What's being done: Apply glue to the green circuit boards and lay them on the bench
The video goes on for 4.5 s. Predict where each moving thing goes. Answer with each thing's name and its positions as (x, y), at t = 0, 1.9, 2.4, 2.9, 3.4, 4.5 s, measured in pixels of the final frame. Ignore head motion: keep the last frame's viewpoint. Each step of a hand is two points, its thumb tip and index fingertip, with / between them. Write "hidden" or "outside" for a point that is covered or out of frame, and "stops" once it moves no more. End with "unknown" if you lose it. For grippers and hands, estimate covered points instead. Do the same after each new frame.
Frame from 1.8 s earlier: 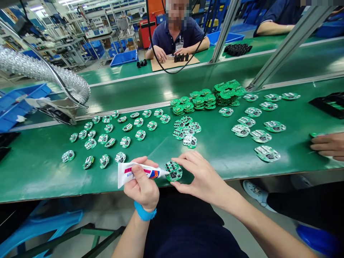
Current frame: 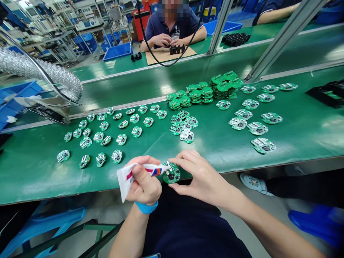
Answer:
white glue tube: (141, 174) (123, 165) (123, 173) (141, 162) (152, 169) (151, 165)
green circuit board: (171, 173) (312, 119) (312, 119) (312, 119) (312, 119) hidden
green circuit board: (187, 136) (187, 136) (185, 143) (179, 159) (176, 165) (178, 168)
left hand: (137, 164)/(149, 159) (117, 159)/(130, 166) (116, 163)/(129, 161) (133, 154)/(146, 151) (145, 161)/(155, 156) (146, 156)/(155, 151)
right hand: (174, 181)/(167, 165) (233, 128)/(235, 115) (184, 151)/(183, 138) (176, 167)/(181, 154) (172, 172)/(179, 161) (175, 172)/(180, 163)

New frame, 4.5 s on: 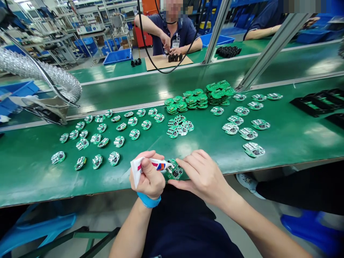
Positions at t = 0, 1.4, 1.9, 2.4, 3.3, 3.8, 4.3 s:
white glue tube: (148, 166) (151, 173) hidden hidden (145, 163) (152, 169) (148, 168)
green circuit board: (174, 169) (177, 168) (291, 124) (295, 126) stops
green circuit board: (182, 130) (182, 130) (182, 130) (182, 130) (181, 154) (177, 163) (178, 166)
left hand: (144, 157)/(153, 153) (147, 166)/(155, 160) unknown
right hand: (171, 174)/(176, 165) (172, 174)/(178, 165) (275, 123)/(289, 125) (280, 117)/(303, 111) (181, 157)/(181, 137) (175, 168)/(176, 148) (178, 170)/(176, 149)

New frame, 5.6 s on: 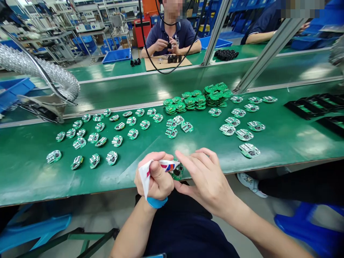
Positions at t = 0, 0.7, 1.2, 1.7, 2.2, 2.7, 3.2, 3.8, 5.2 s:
white glue tube: (155, 169) (144, 177) (129, 167) (118, 161) (112, 173) (129, 168) (144, 173) (142, 174) (157, 182)
green circuit board: (176, 171) (186, 160) (292, 123) (291, 130) (291, 130) (291, 130) (291, 130) hidden hidden
green circuit board: (187, 127) (187, 127) (187, 127) (187, 127) (188, 131) (184, 148) (174, 166) (175, 169) (176, 169)
left hand: (152, 161)/(160, 155) (142, 164)/(152, 160) unknown
right hand: (176, 172)/(175, 151) (185, 165)/(189, 142) (284, 124)/(314, 111) (248, 125)/(255, 114) (187, 137)/(183, 127) (183, 154)/(182, 144) (173, 172)/(173, 160) (174, 175)/(174, 164) (174, 176)/(177, 168)

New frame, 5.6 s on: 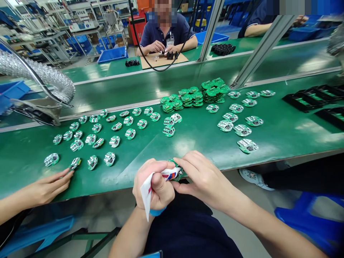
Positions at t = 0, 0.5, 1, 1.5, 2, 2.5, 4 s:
white glue tube: (157, 179) (135, 170) (121, 164) (120, 167) (122, 169) (145, 165) (154, 168)
green circuit board: (175, 169) (232, 131) (287, 128) (285, 128) (285, 128) (285, 128) hidden
green circuit board: (176, 118) (176, 118) (176, 118) (175, 117) (188, 129) (173, 161) (173, 165)
right hand: (171, 177)/(174, 167) (228, 136)/(234, 128) (277, 126)/(292, 124) (181, 121)/(173, 112) (187, 133)/(189, 127) (174, 165)/(174, 159) (175, 169)/(174, 163)

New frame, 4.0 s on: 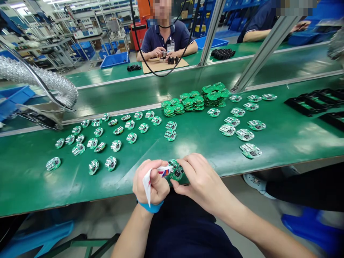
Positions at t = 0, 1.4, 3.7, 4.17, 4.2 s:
white glue tube: (155, 174) (163, 179) (138, 166) (135, 170) (136, 170)
green circuit board: (175, 171) (174, 171) (277, 131) hidden hidden
left hand: (157, 171)/(156, 163) (164, 176)/(164, 166) (133, 155)/(139, 157) (127, 159)/(136, 161) (128, 159)/(136, 161)
right hand: (177, 175)/(176, 168) (173, 177)/(174, 169) (204, 146)/(202, 138) (170, 143)/(166, 134) (170, 143)/(166, 134)

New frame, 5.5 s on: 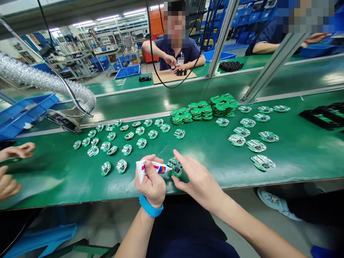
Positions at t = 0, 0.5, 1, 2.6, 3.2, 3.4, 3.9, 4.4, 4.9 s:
white glue tube: (151, 168) (155, 169) (158, 171) (147, 172) (145, 166) (146, 167) (138, 176) (136, 176) (138, 179)
green circuit board: (175, 166) (175, 167) (175, 170) (210, 155) (310, 141) (305, 140) (305, 140) hidden hidden
green circuit board: (180, 133) (180, 133) (180, 133) (180, 133) (180, 133) (180, 133) (180, 133) (172, 140) (172, 140)
left hand: (146, 161)/(153, 158) (151, 161)/(150, 160) (154, 165)/(155, 160) (144, 161)/(151, 167) (145, 155)/(146, 157) (143, 156)/(147, 158) (135, 166)/(142, 166) (129, 168)/(139, 167) (129, 169)/(140, 169)
right hand: (177, 172)/(173, 149) (178, 173)/(174, 151) (178, 174)/(173, 152) (206, 163)/(215, 134) (299, 142)/(316, 132) (301, 138)/(320, 128) (180, 140)/(179, 126) (175, 141)/(178, 130) (168, 142)/(171, 137)

